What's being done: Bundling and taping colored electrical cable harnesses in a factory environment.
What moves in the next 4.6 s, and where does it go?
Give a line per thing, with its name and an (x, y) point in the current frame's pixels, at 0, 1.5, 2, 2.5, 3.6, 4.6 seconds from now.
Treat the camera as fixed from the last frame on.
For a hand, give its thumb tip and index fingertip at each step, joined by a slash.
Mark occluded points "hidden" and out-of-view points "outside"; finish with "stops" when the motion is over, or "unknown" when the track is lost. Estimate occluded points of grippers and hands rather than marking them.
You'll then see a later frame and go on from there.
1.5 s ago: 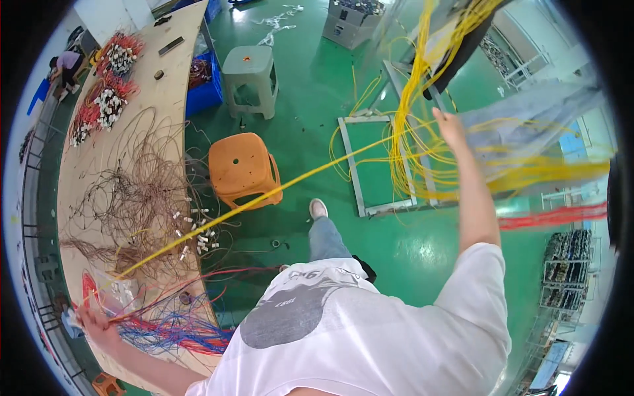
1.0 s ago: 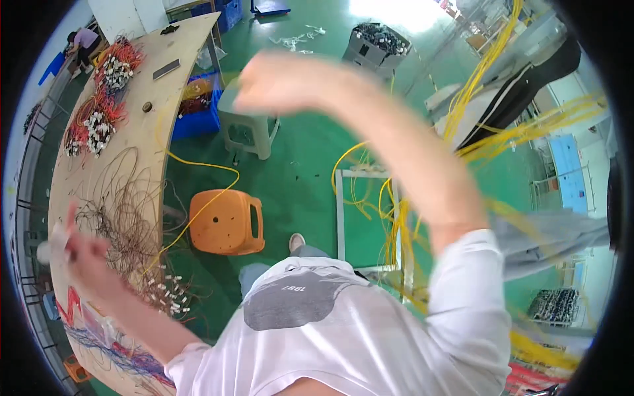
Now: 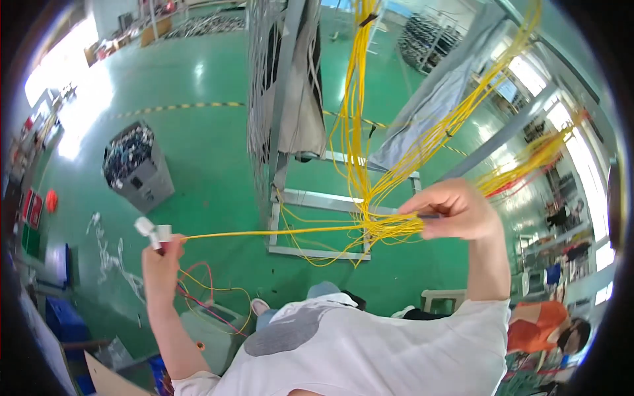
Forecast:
multicolored wire harness with white connectors: (158, 247) (260, 138) (273, 178) (396, 310) (294, 226) (303, 277)
left hand: (175, 242)/(178, 240) (235, 44)/(237, 59) (254, 173)/(264, 169) (420, 330)/(413, 333) (326, 179)/(322, 186) (316, 302)/(319, 295)
right hand: (423, 234)/(416, 225) outside (77, 360)/(79, 363) (198, 367)/(198, 378) (242, 370)/(256, 362) (149, 324)/(149, 323)

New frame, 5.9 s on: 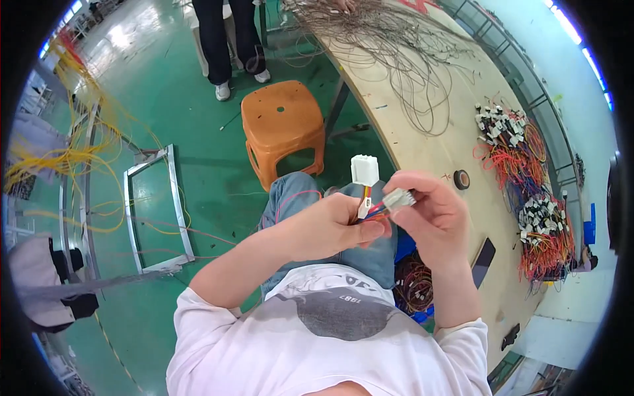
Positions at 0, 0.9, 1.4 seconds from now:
multicolored wire harness with white connectors: (371, 208) (379, 184) (403, 94)
left hand: (383, 229)/(377, 232) (398, 175)/(389, 199) (413, 113)/(393, 67)
right hand: (394, 214)/(395, 182) (437, 187)/(427, 195) (402, 129)/(399, 100)

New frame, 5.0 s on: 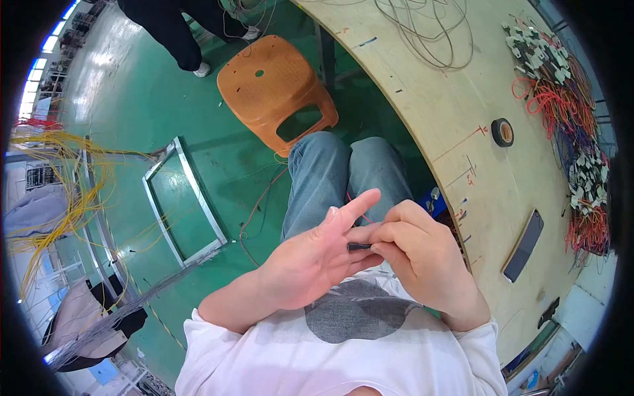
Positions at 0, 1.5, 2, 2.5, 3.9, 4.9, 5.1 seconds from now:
multicolored wire harness with white connectors: (365, 238) (374, 223) (372, 215) (385, 228) (380, 225) (359, 224) (365, 233)
black tape roll: (502, 133) (502, 133) (502, 133) (483, 138) (361, 244) (344, 222) (343, 211)
left hand: (334, 207)/(377, 200) (361, 258)/(372, 239) (361, 242)/(365, 238) (343, 232)/(343, 234) (347, 246)/(350, 236) (342, 247)/(339, 237) (342, 241)/(341, 233)
right hand: (386, 246)/(383, 240) (386, 248)/(386, 244) (387, 238)/(387, 228) (480, 159)/(486, 148) (366, 263)/(363, 237) (362, 243)/(366, 239) (356, 228)/(358, 211)

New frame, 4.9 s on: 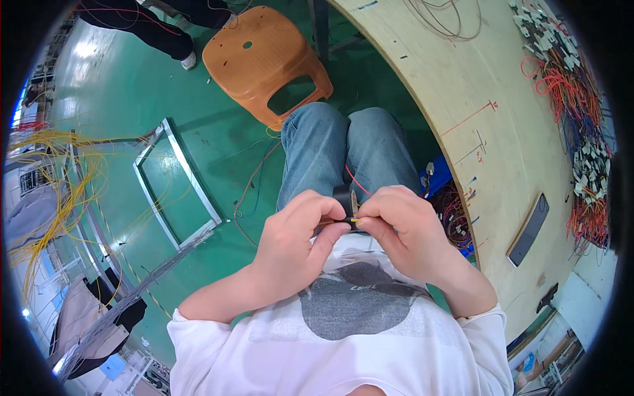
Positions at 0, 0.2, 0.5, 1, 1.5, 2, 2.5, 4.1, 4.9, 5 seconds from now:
multicolored wire harness with white connectors: (362, 203) (367, 213) (371, 216) (359, 196) (385, 205) (391, 216) (389, 212) (395, 207) (372, 186) (372, 186)
black tape roll: (345, 201) (343, 189) (341, 193) (393, 234) (401, 207) (364, 218) (377, 195) hidden hidden hidden
left hand: (343, 228)/(339, 218) (342, 222)/(341, 214) (340, 222)/(335, 210) (384, 192)/(395, 206) (394, 174)/(387, 184) (384, 180)/(379, 186) (361, 162)/(359, 168) (374, 267)/(358, 274) (200, 166)/(200, 164) (198, 169)/(201, 166)
right hand: (365, 225)/(370, 220) (358, 208)/(360, 189) (348, 188)/(343, 154) (403, 218)/(400, 205) unknown

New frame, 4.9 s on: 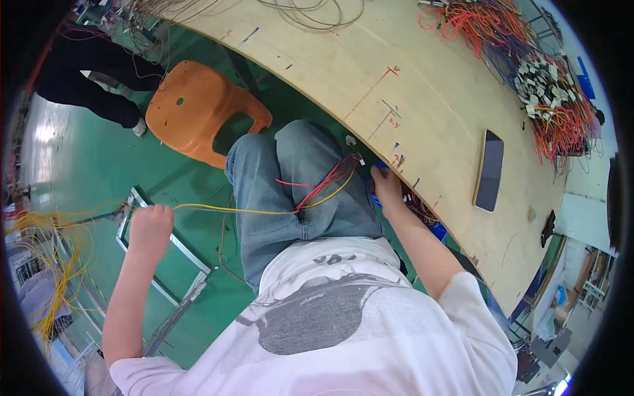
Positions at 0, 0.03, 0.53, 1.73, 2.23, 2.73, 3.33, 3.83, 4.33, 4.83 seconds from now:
multicolored wire harness with white connectors: (319, 192) (320, 192) (315, 186) (304, 187) (317, 189) (345, 159) (348, 178) (368, 142) (389, 158) (373, 145)
black tape roll: hidden hidden (356, 150) (340, 173) (360, 174) (387, 154) (433, 135) (425, 116) (446, 148) (450, 168)
left hand: (163, 218)/(163, 217) (163, 222)/(165, 219) (249, 178)/(243, 171) (252, 139)/(257, 133) (267, 139)/(283, 126) (360, 184)/(355, 153) (268, 118)/(276, 123) (378, 179)/(385, 166) (362, 130)/(364, 97) (436, 191)/(433, 167)
right hand: (371, 173)/(377, 173) (371, 166)/(376, 167) (345, 153)/(347, 145) (329, 185)/(337, 166) (348, 184)/(358, 165) (371, 173)/(389, 141) (428, 144)/(438, 129) (419, 122)/(428, 112) (433, 152)/(442, 143) (450, 189)/(446, 161)

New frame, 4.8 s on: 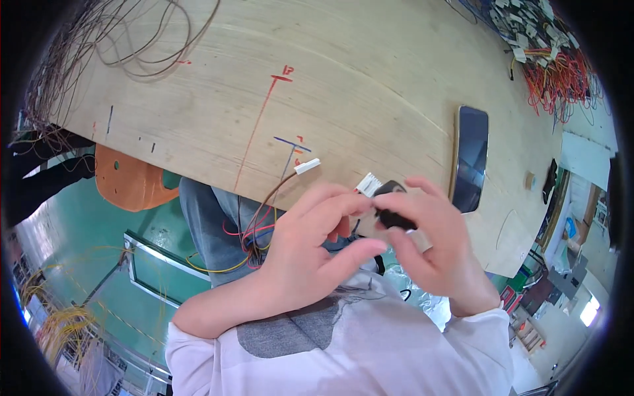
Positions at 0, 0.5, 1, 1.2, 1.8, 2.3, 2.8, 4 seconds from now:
multicolored wire harness with white connectors: (272, 220) (302, 219) (294, 210) (298, 210) (303, 208) (298, 212) (298, 214) (292, 262)
black tape roll: (394, 206) (404, 227) (382, 245) (381, 244) (380, 244) (381, 241) (381, 239) (373, 222)
left hand: (374, 245)/(367, 213) (371, 271)/(374, 270) (347, 201)/(341, 200) (348, 202)/(341, 197) (346, 199)/(340, 196) (348, 195)/(339, 194) (351, 189)/(342, 190) (308, 216)/(313, 204)
right hand: (397, 233)/(386, 203) (399, 264)/(388, 232) (372, 213)/(374, 227) (370, 214)/(373, 226) (368, 213)/(371, 227) (371, 211)/(374, 225) (374, 207)/(378, 222) (355, 232)/(351, 226)

